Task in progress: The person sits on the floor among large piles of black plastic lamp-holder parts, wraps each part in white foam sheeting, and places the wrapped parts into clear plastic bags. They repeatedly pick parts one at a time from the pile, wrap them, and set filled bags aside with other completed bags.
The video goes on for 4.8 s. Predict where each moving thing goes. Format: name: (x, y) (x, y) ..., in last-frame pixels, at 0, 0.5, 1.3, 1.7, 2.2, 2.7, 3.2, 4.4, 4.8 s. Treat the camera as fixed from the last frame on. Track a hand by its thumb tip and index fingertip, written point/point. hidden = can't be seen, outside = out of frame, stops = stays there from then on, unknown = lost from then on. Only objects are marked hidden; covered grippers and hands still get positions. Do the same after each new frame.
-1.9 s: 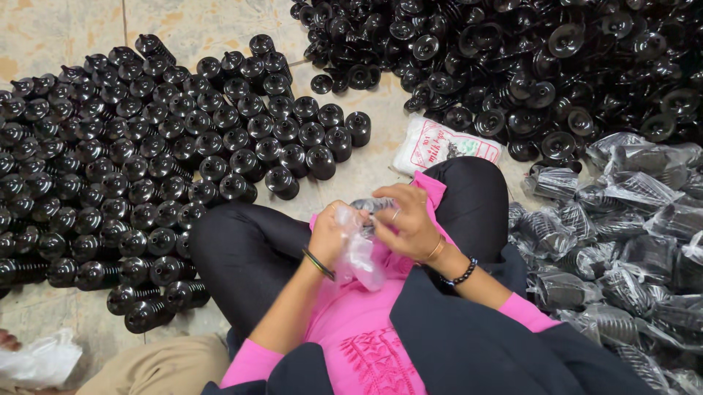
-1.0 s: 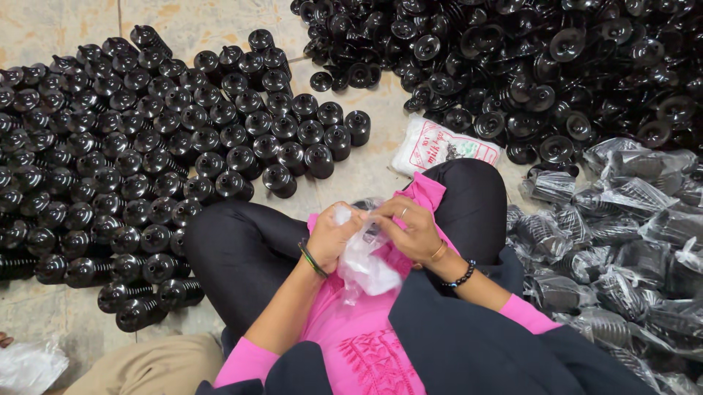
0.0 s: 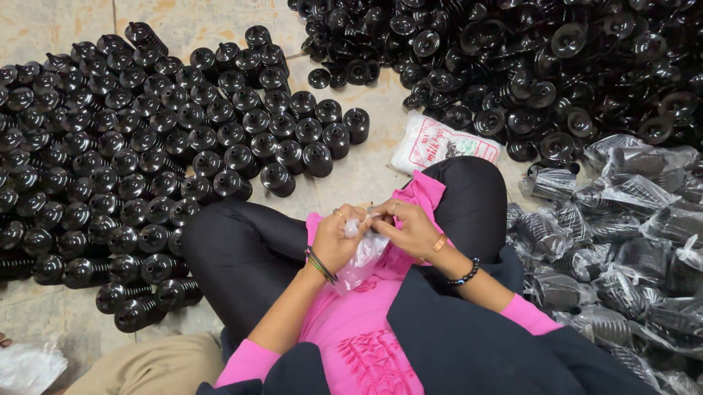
black ribbed part in a knotted clear bag: (373, 233) (372, 243) (369, 215) (478, 228) (595, 268) stops
black ribbed plastic part: (356, 124) (356, 124) (356, 124) (356, 124) (356, 124) (376, 161) (371, 190) (372, 192) (371, 166)
bunch of clear plastic bags: (356, 255) (346, 260) (357, 257) (343, 252) (349, 246) (355, 251) (358, 249) (356, 249) (347, 237)
left hand: (369, 222)/(361, 222) (364, 229)/(357, 228) (360, 217)/(354, 220) (333, 204)/(338, 211) (340, 210)/(345, 216) (349, 214)/(348, 211) (371, 223)/(354, 179) (375, 227)/(353, 180) (346, 198)/(333, 184)
right hand: (379, 226)/(372, 217) (373, 235)/(375, 232) (384, 216)/(386, 215) (536, 200)/(514, 206) (365, 150)/(365, 120) (376, 167)/(387, 145) (397, 198)/(389, 171) (378, 212)/(388, 168) (367, 177)/(381, 143)

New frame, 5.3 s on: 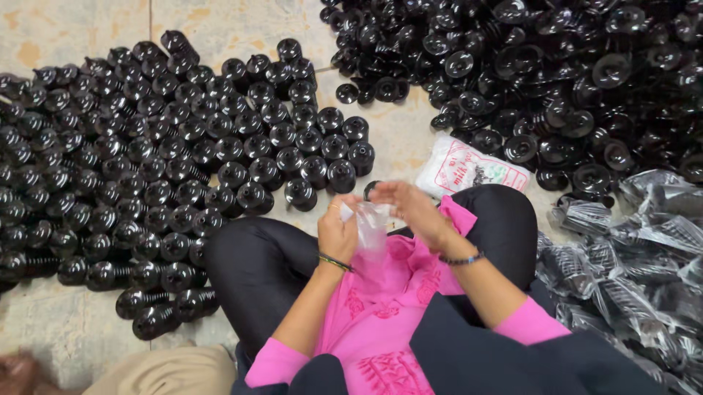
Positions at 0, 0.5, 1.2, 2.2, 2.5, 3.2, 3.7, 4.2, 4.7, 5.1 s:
black ribbed plastic part: (373, 192) (373, 192) (373, 192) (380, 200) (393, 240) (396, 255) (390, 253) (392, 259) (389, 239) (382, 227)
bunch of clear plastic bags: (367, 233) (373, 244) (342, 310) (378, 239) (352, 252) (376, 292) (360, 240) (370, 273) (376, 282) (360, 256)
clear plastic bag: hidden (374, 227) (389, 291) (379, 202) (393, 236) (395, 254) (389, 252) (392, 258) (389, 239) (382, 227)
left hand: (352, 207)/(356, 200) (363, 213)/(361, 223) (354, 289)/(349, 289) (353, 184)/(355, 184) (360, 208)/(362, 211) (391, 244)/(389, 242) (383, 236)/(377, 236) (386, 231)/(375, 229) (372, 221)/(368, 224) (361, 217)/(348, 225)
right hand: (389, 192)/(378, 190) (382, 214)/(381, 219) (428, 280)/(421, 283) (381, 199)/(384, 186) (417, 202)/(414, 202) (404, 236)/(405, 229) (388, 239)/(395, 238) (395, 236)/(394, 235) (392, 237)/(390, 221) (406, 214)/(408, 216)

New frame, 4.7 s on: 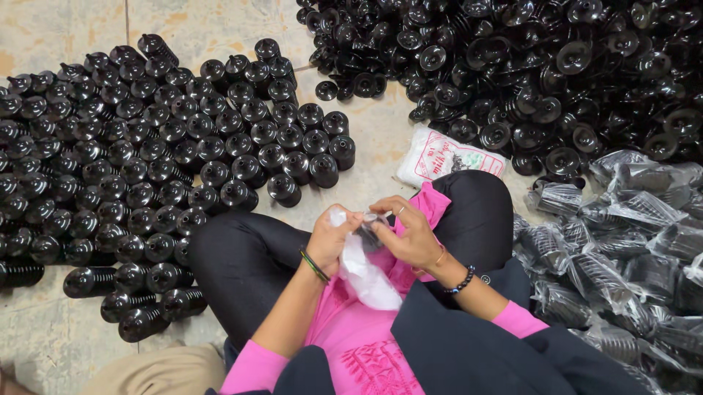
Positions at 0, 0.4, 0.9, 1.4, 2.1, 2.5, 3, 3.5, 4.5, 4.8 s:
black ribbed plastic part: (373, 230) (366, 219) (379, 253) (367, 218) (370, 233) (370, 238) (372, 217) (645, 270) hidden hidden
bunch of clear plastic bags: (364, 274) (346, 249) (353, 266) (346, 244) (330, 235) (354, 266) (351, 256) (348, 254) (355, 211) (363, 224)
clear plastic bag: (373, 230) (366, 219) (379, 252) (367, 218) (370, 233) (370, 239) (373, 217) (647, 272) hidden hidden
left hand: (357, 215)/(353, 218) (345, 211)/(334, 219) (371, 224)/(362, 224) (359, 232)/(364, 224) (362, 241)/(367, 231) (359, 227)/(357, 230) (358, 224)/(349, 226) (342, 214)/(350, 216) (335, 188)/(343, 179) (348, 200)/(345, 202)
right hand: (375, 227)/(372, 212) (389, 206)/(391, 207) (379, 215)/(375, 211) (377, 226)/(374, 221) (376, 230)/(378, 228) (371, 240)/(370, 229) (392, 218)/(393, 215) (637, 237)/(657, 231) (365, 208)/(366, 196) (376, 200)/(371, 194)

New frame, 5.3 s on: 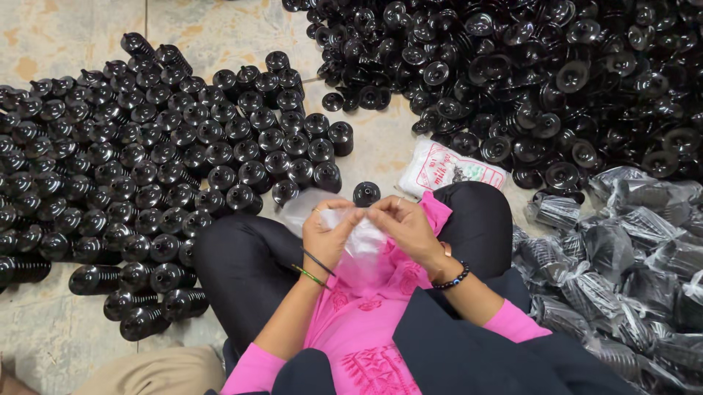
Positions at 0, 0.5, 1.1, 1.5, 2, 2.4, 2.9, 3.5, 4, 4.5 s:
black ribbed plastic part: (367, 195) (367, 195) (367, 195) (367, 195) (358, 195) (361, 200) (379, 223) (384, 244) (380, 234) (384, 241)
bunch of clear plastic bags: (362, 239) (358, 255) (330, 329) (367, 242) (363, 233) (363, 231) (329, 246) (357, 271) (360, 250) (330, 248)
clear plastic bag: (335, 219) (360, 237) (378, 303) (367, 207) (358, 203) (360, 203) (377, 222) (382, 240) (377, 231) (380, 239)
left hand: (360, 214)/(351, 210) (357, 216)/(352, 232) (352, 292)/(343, 307) (354, 196)/(354, 199) (352, 210)/(348, 211) (356, 213)/(348, 212) (345, 207)/(349, 207) (377, 220)/(376, 225) (371, 223)/(365, 225) (365, 238)/(370, 229)
right hand: (375, 214)/(371, 214) (375, 219)/(376, 224) (409, 286)/(402, 288) (376, 178)/(382, 182) (364, 204)/(361, 205) (370, 210)/(366, 193) (406, 197)/(401, 196) (392, 219)/(391, 214) (377, 228)/(380, 226) (383, 227)/(383, 228)

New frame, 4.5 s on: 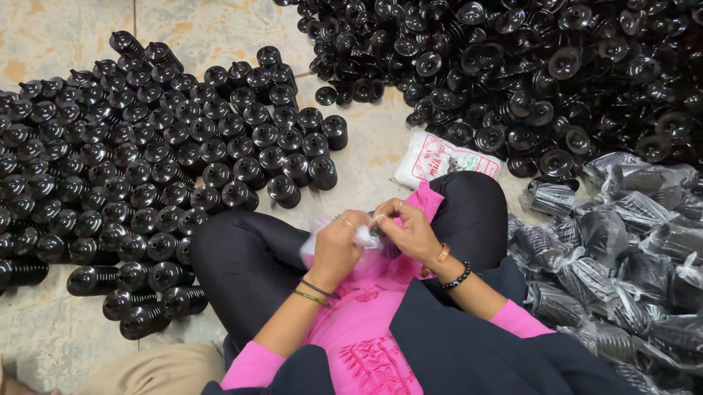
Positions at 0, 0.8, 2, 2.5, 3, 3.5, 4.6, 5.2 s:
black ribbed plastic part: (377, 233) (362, 214) (374, 219) (368, 218) (362, 206) (480, 218) hidden hidden
black ribbed plastic part: (335, 132) (335, 132) (335, 132) (335, 132) (335, 132) (335, 132) (362, 193) (358, 185)
bunch of clear plastic bags: (327, 244) (349, 241) (358, 256) (353, 255) (360, 257) (349, 259) (357, 236) (354, 233)
clear plastic bag: (377, 233) (363, 215) (373, 222) (369, 223) (363, 212) (482, 223) hidden hidden
left hand: (362, 233)/(366, 223) (346, 214)/(338, 217) (363, 219)/(358, 224) (368, 228)/(364, 228) (359, 218)/(356, 222) (337, 212)/(346, 222) (348, 207)/(346, 219) (348, 204)/(344, 215)
right hand: (379, 220)/(379, 222) (389, 209)/(392, 210) (374, 230)/(376, 226) (375, 230)/(377, 227) (374, 223)/(376, 219) (532, 200)/(532, 198) (359, 184)/(367, 162) (366, 206)/(363, 207)

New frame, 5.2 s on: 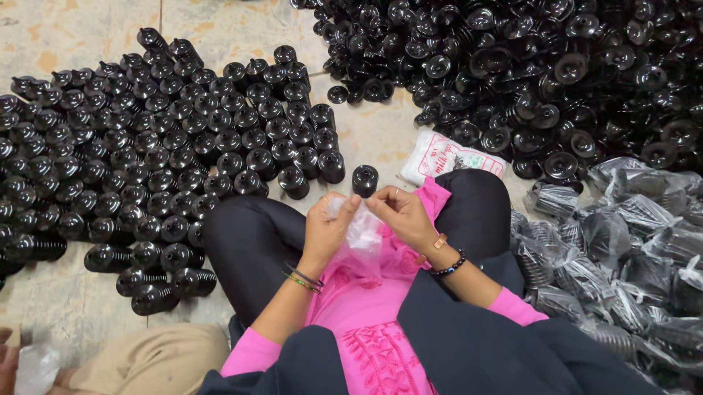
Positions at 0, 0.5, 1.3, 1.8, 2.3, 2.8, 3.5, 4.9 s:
black ribbed plastic part: (365, 181) (365, 181) (365, 181) (366, 192) (367, 201) (375, 240) (382, 232) (373, 249)
bunch of clear plastic bags: (360, 228) (357, 250) (326, 287) (367, 225) (364, 231) (343, 240) (356, 261) (349, 258)
clear plastic bag: (362, 222) (360, 239) (371, 269) (367, 197) (365, 205) (372, 239) (379, 234) (372, 250)
left hand: (355, 199)/(351, 210) (356, 210)/(350, 230) (342, 242)/(340, 252) (353, 183)/(355, 184) (352, 206)/(344, 206) (359, 196)/(366, 198) (373, 209)/(375, 214) (366, 226)/(360, 227)
right hand: (372, 203)/(370, 204) (368, 218)/(364, 215) (394, 251)/(390, 253) (369, 193)/(359, 181) (368, 195)/(369, 195) (378, 196)/(373, 197) (382, 221)/(383, 215) (373, 234)/(373, 233)

